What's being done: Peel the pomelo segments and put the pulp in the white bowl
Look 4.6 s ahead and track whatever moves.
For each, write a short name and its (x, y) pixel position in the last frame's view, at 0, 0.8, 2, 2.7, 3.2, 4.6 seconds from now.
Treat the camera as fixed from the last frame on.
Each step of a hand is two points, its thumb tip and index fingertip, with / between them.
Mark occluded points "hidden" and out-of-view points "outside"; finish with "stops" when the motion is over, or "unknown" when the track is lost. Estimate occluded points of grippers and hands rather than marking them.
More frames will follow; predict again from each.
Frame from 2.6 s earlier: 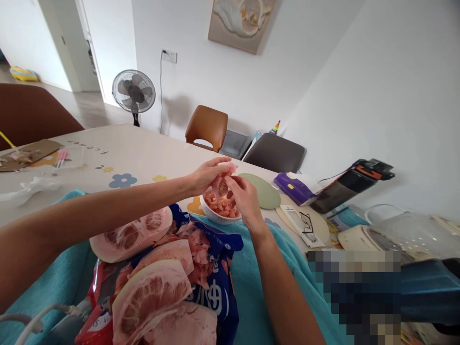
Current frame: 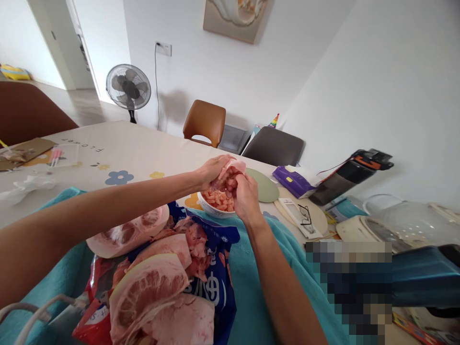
pink pomelo segment: (231, 173) (214, 177) (214, 185) (211, 187) (210, 182) (212, 172)
left hand: (232, 157)/(239, 164) (231, 168)/(226, 173) (235, 175)/(227, 183) (231, 179)/(221, 187) (231, 178)/(220, 182) (223, 156)/(225, 175)
right hand: (233, 177)/(235, 182) (231, 175)/(235, 169) (232, 178)/(228, 174) (230, 178)/(232, 180) (232, 182)/(230, 179) (225, 175)/(220, 175)

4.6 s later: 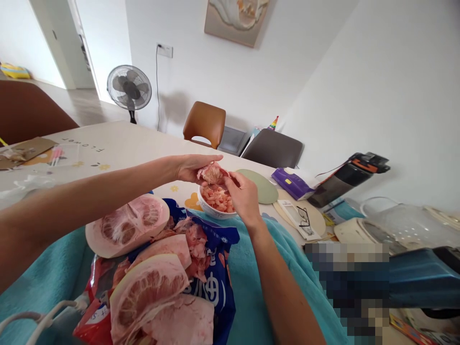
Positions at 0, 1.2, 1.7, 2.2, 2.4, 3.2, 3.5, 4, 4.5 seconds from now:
pink pomelo segment: (212, 173) (209, 170) (207, 173) (211, 171) (213, 179) (222, 181) (228, 181) (226, 181) (219, 183)
left hand: (223, 158)/(225, 176) (221, 173)/(215, 169) (220, 177)/(209, 170) (221, 178)/(215, 172) (216, 180)/(208, 178) (227, 184)/(224, 178) (230, 177)/(232, 181) (225, 175)/(226, 179) (225, 177)/(219, 185)
right hand: (226, 176)/(220, 177) (226, 176)/(224, 180) (216, 181)/(216, 180) (225, 182)/(227, 181) (234, 176)/(233, 176) (231, 174)/(229, 175) (236, 175)/(234, 179) (237, 172)/(237, 174) (236, 174)/(231, 171)

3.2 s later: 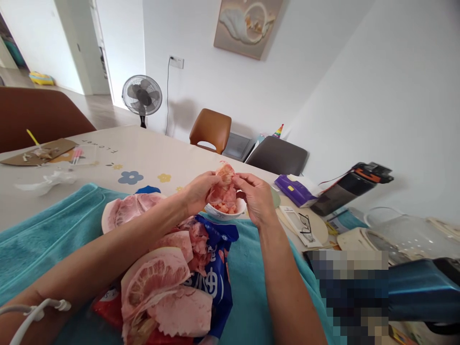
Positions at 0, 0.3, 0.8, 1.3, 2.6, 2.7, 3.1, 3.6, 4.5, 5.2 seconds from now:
right hand: (233, 177)/(231, 178) (238, 178)/(236, 182) (239, 175)/(238, 177) (238, 177)/(234, 175) (244, 177)/(242, 177) (244, 180)/(241, 179) (236, 186)/(234, 192) (227, 175)/(228, 184) (228, 181)/(232, 187) (226, 181)/(226, 184)

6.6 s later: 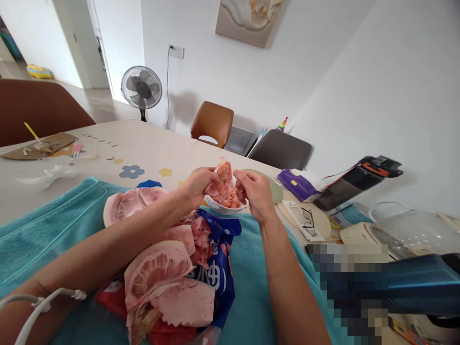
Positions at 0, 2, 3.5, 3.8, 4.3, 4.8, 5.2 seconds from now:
pink pomelo segment: (223, 178) (221, 176) (225, 179) (229, 180) (230, 179) (231, 171) (235, 170)
right hand: (234, 170)/(234, 180) (232, 170)/(230, 181) (232, 177)/(227, 177) (241, 168)/(234, 165) (238, 179)/(237, 175) (239, 177)/(242, 162) (234, 175)/(239, 160)

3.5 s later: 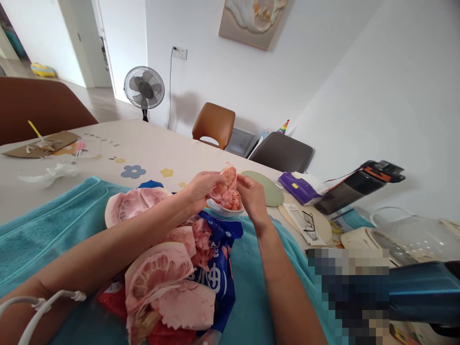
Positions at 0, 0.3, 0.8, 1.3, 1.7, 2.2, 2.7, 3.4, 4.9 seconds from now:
pink pomelo segment: (227, 181) (231, 182) (232, 181) (233, 173) (237, 172) (235, 168) (241, 169) (238, 174) (233, 178)
right hand: (234, 179)/(229, 179) (244, 170)/(236, 167) (240, 181)/(239, 177) (241, 180)/(245, 164) (237, 177)/(242, 162) (249, 169)/(251, 159) (258, 166)/(255, 168) (243, 172)/(253, 165) (229, 177)/(236, 168)

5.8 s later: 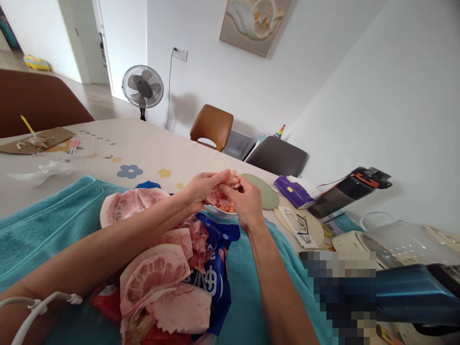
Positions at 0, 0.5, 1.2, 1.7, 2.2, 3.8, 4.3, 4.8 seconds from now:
pink pomelo segment: (226, 186) (228, 185) (235, 177) (234, 177) (231, 181) (240, 177) (242, 179) (250, 174)
right hand: (219, 183)/(225, 184) (221, 185)/(225, 184) (224, 183)/(228, 175) (223, 182)/(229, 179) (223, 186)/(222, 181) (223, 184)/(228, 179) (231, 181)/(233, 182) (242, 178)/(243, 171)

